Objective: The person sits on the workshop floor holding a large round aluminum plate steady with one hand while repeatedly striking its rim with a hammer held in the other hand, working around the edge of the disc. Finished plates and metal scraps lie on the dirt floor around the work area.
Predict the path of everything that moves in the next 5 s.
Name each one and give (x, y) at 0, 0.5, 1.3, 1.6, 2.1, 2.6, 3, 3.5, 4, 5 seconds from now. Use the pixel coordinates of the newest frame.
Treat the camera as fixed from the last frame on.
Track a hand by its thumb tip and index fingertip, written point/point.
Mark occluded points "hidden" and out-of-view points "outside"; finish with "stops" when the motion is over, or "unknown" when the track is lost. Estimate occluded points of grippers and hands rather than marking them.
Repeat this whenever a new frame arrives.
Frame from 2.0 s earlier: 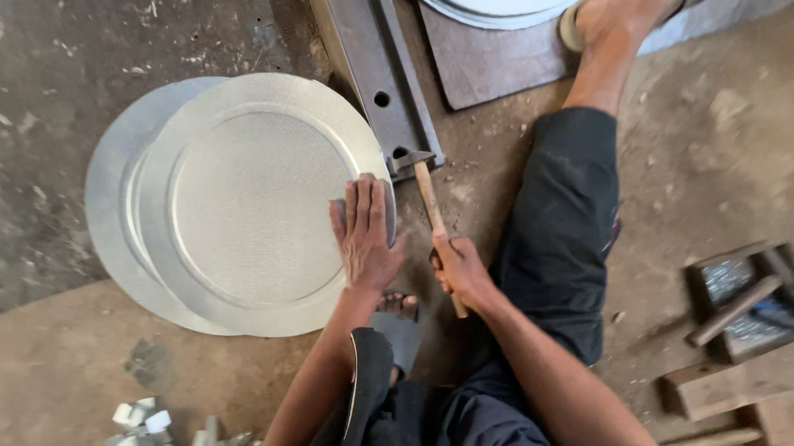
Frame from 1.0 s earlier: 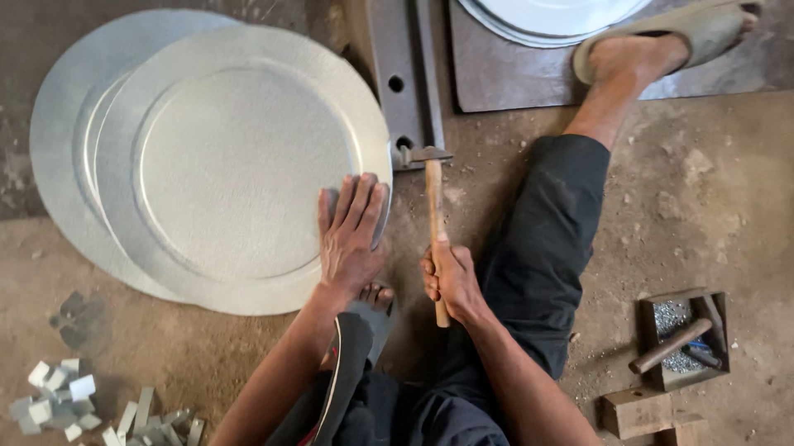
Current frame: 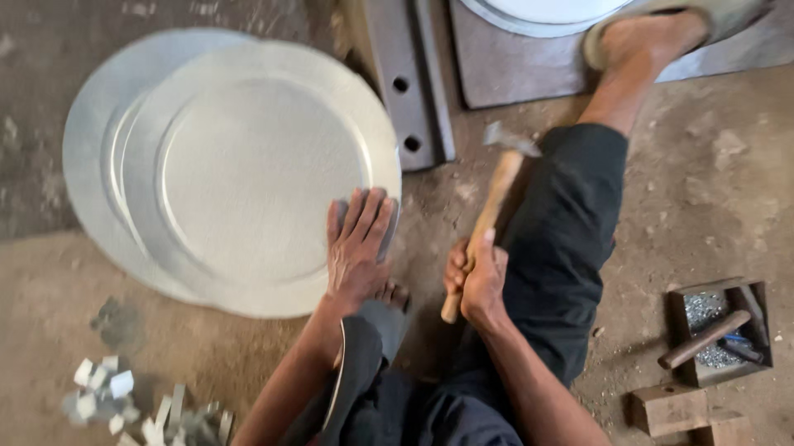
hammer with light wooden handle: (490, 211) (459, 210) (441, 220) (435, 232) (491, 224) (472, 220) (475, 216) (487, 215) (436, 222) (441, 228)
left hand: (382, 243)/(389, 199) (379, 260)/(389, 210) (375, 264)/(385, 220) (366, 263)/(383, 221) (370, 271)/(381, 224) (367, 270)/(384, 233) (365, 272)/(382, 232) (364, 267)/(383, 234) (401, 234)/(383, 182) (381, 239)/(387, 192)
right hand: (478, 231)/(454, 260) (462, 231)/(449, 254) (459, 237)/(443, 266) (451, 240)/(436, 272) (471, 252)/(454, 274) (464, 234)/(444, 256) (460, 235)/(447, 262) (477, 230)/(453, 260) (439, 229)/(435, 265) (445, 242)/(437, 276)

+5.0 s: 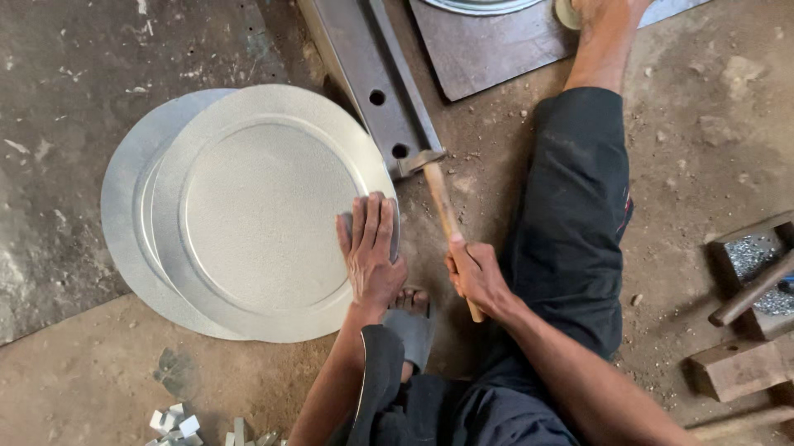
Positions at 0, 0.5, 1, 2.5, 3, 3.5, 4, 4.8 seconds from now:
hammer with light wooden handle: (449, 224) (476, 214) (476, 218) (459, 220) (445, 221) (481, 208) (460, 218) (440, 224)
left hand: (393, 247)/(387, 202) (396, 254)/(388, 209) (394, 250)/(390, 205) (391, 263)/(392, 223) (398, 239)/(386, 197) (391, 245)/(386, 200) (388, 245)/(385, 202) (385, 255)/(387, 213)
right hand: (455, 237)/(455, 272) (471, 229)/(456, 255) (472, 230)/(459, 261) (457, 238)/(453, 267) (451, 236)/(455, 260) (466, 235)/(461, 260) (462, 233)/(454, 262) (446, 234)/(445, 270)

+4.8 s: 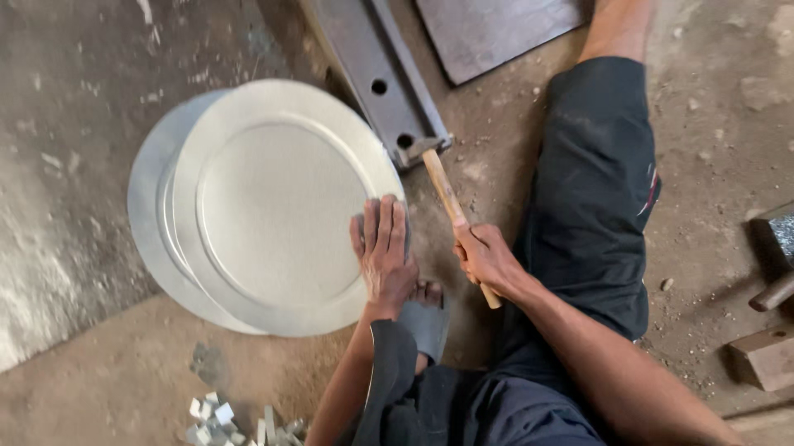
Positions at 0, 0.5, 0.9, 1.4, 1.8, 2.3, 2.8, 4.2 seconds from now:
round aluminum plate: (289, 207) (289, 206) (291, 211) (217, 200) (67, 138) (293, 167) (295, 170) (288, 187)
hammer with light wooden handle: (454, 212) (459, 190) (447, 198) (450, 191) (448, 189) (455, 188) (466, 183) (473, 178)
left hand: (399, 245)/(398, 204) (401, 250)/(396, 204) (393, 248)/(393, 205) (267, 225)/(248, 170) outside (223, 267)/(186, 264) (429, 233)/(409, 169) (382, 255)/(377, 217)
right hand: (461, 222)/(462, 258) (464, 204)/(465, 243) (444, 202)/(456, 236) (438, 195)/(455, 226) (433, 195)/(446, 220) (444, 201)/(461, 228) (463, 204)/(479, 231) (468, 200)/(462, 232)

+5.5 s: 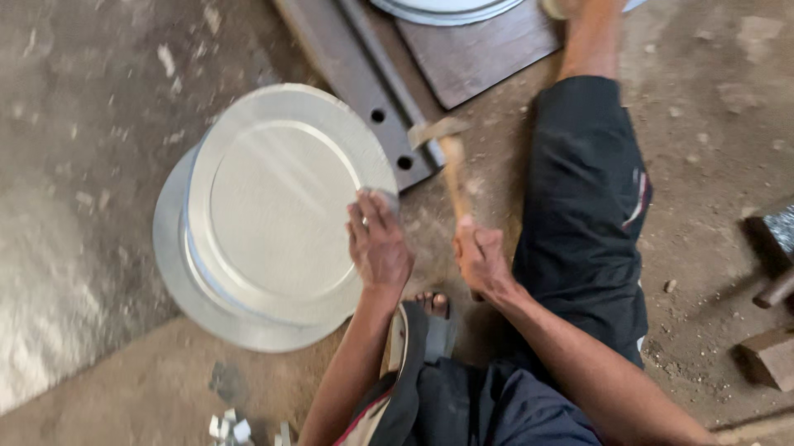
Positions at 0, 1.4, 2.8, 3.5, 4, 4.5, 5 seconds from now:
hammer with light wooden handle: (459, 201) (455, 206) (451, 204) (438, 218) (444, 210) (452, 203) (451, 202)
left hand: (393, 227)/(373, 193) (372, 267)/(373, 229) (377, 218)/(364, 186) (379, 268)/(367, 233) (379, 252)/(371, 220) (384, 242)/(371, 204) (383, 220)/(365, 187)

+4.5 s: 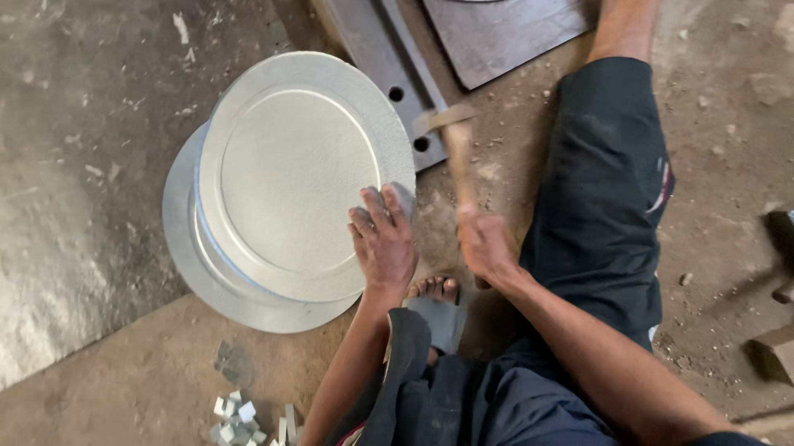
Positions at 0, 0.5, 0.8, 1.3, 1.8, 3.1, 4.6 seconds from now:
hammer with light wooden handle: (465, 190) (465, 188) (453, 200) (460, 197) (459, 195) (456, 198) (467, 188)
left hand: (395, 226)/(384, 187) (394, 204)/(378, 169) (394, 195)/(374, 162) (379, 258)/(372, 217) (388, 242)/(380, 207) (408, 202)/(387, 159) (391, 213)/(377, 177)

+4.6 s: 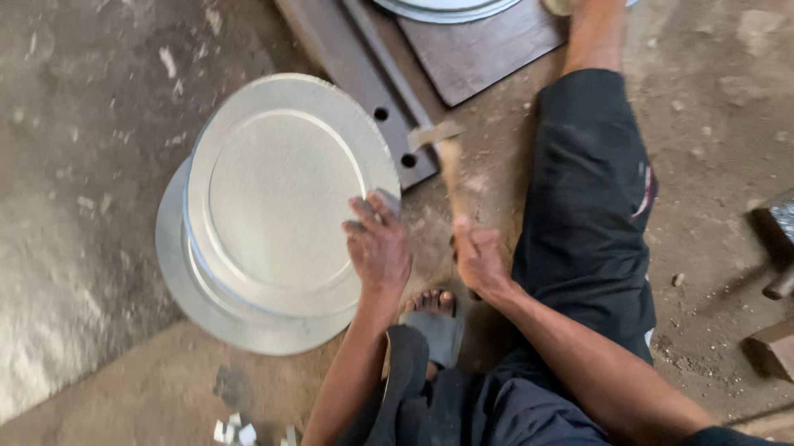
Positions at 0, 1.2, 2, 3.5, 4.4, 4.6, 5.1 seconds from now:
hammer with light wooden handle: (457, 201) (463, 205) (456, 203) (459, 203) (442, 217) (470, 200) (439, 216)
left hand: (383, 229)/(367, 195) (378, 260)/(372, 222) (387, 235)/(367, 197) (384, 248)/(372, 208) (382, 212)/(362, 179) (407, 265)/(381, 217) (374, 269)/(354, 228)
right hand: (454, 219)/(458, 250) (461, 223)/(459, 256) (453, 221)/(454, 251) (456, 222)/(454, 253) (449, 231)/(455, 258) (466, 225)/(461, 256) (444, 233)/(451, 260)

